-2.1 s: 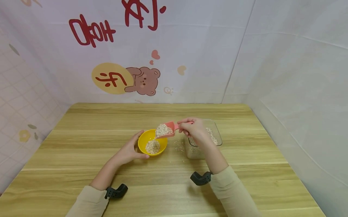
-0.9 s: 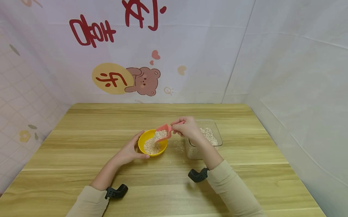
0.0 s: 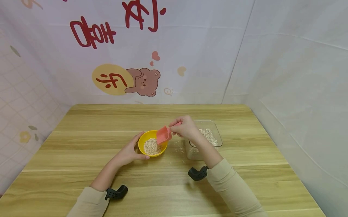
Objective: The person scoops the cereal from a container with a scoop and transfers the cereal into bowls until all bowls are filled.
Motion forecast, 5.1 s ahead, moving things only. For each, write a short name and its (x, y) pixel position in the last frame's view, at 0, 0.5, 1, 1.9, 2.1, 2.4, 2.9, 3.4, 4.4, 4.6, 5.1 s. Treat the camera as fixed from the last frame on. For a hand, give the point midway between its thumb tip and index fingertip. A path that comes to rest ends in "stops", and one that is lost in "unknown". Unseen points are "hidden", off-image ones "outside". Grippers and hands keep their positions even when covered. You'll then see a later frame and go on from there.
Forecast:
pink plastic scoop: (166, 133) (167, 133) (169, 133) (174, 134) (177, 133) (181, 131) (189, 128) (198, 125) (213, 123) (215, 124) (215, 127)
right hand: (170, 130) (173, 129) (176, 129) (184, 131) (187, 130) (192, 129) (200, 126) (209, 123) (224, 122) (225, 123) (225, 125)

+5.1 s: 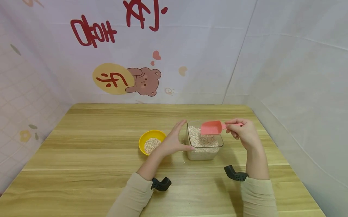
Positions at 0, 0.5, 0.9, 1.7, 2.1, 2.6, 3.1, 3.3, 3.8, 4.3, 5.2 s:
pink plastic scoop: (216, 127) (214, 130) (212, 132) (208, 134) (207, 134) (205, 134) (204, 134) (204, 133) (204, 131) (205, 130) (207, 128)
right hand: (226, 125) (224, 128) (222, 129) (214, 131) (213, 131) (208, 132) (209, 131) (210, 130) (211, 129) (215, 127) (217, 126)

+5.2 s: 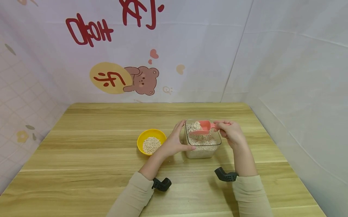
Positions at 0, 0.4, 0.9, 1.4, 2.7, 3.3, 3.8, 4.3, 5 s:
pink plastic scoop: (205, 127) (207, 125) (207, 125) (207, 124) (194, 124) (182, 128) (175, 130) (170, 129) (166, 132)
right hand: (215, 124) (217, 123) (218, 123) (217, 123) (205, 123) (192, 126) (186, 127) (180, 126) (173, 127)

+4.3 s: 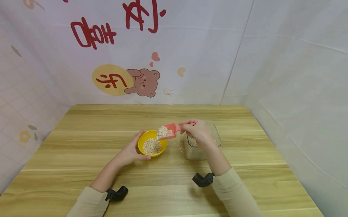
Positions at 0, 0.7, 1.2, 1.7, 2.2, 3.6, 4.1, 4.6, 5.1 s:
pink plastic scoop: (171, 130) (167, 133) (166, 132) (167, 132) (168, 133) (182, 130) (190, 127) (201, 125) (209, 125)
right hand: (180, 127) (173, 128) (171, 129) (173, 128) (175, 129) (193, 128) (202, 125) (213, 123) (221, 124)

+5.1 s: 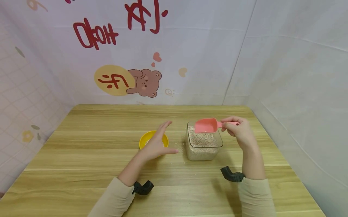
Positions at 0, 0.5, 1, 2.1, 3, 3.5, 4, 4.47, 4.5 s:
pink plastic scoop: (211, 125) (212, 128) (212, 130) (212, 136) (206, 136) (205, 138) (204, 136) stops
left hand: (176, 135) (186, 136) (191, 135) (195, 136) stops
right hand: (223, 124) (224, 126) (223, 128) (221, 133) (211, 134) (210, 135) (211, 132) (213, 130) (213, 130)

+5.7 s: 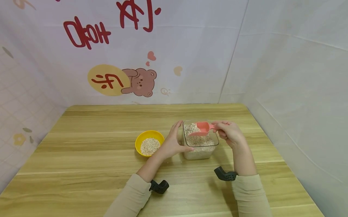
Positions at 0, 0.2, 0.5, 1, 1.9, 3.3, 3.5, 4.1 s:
pink plastic scoop: (203, 128) (204, 127) (203, 127) (203, 125) (190, 127) (173, 131) (170, 130) (167, 131)
left hand: (189, 134) (188, 133) (186, 134) (182, 134) (166, 137) (145, 141) (144, 142) (144, 144)
right hand: (213, 125) (214, 125) (214, 124) (214, 123) (201, 126) (184, 127) (180, 126) (175, 127)

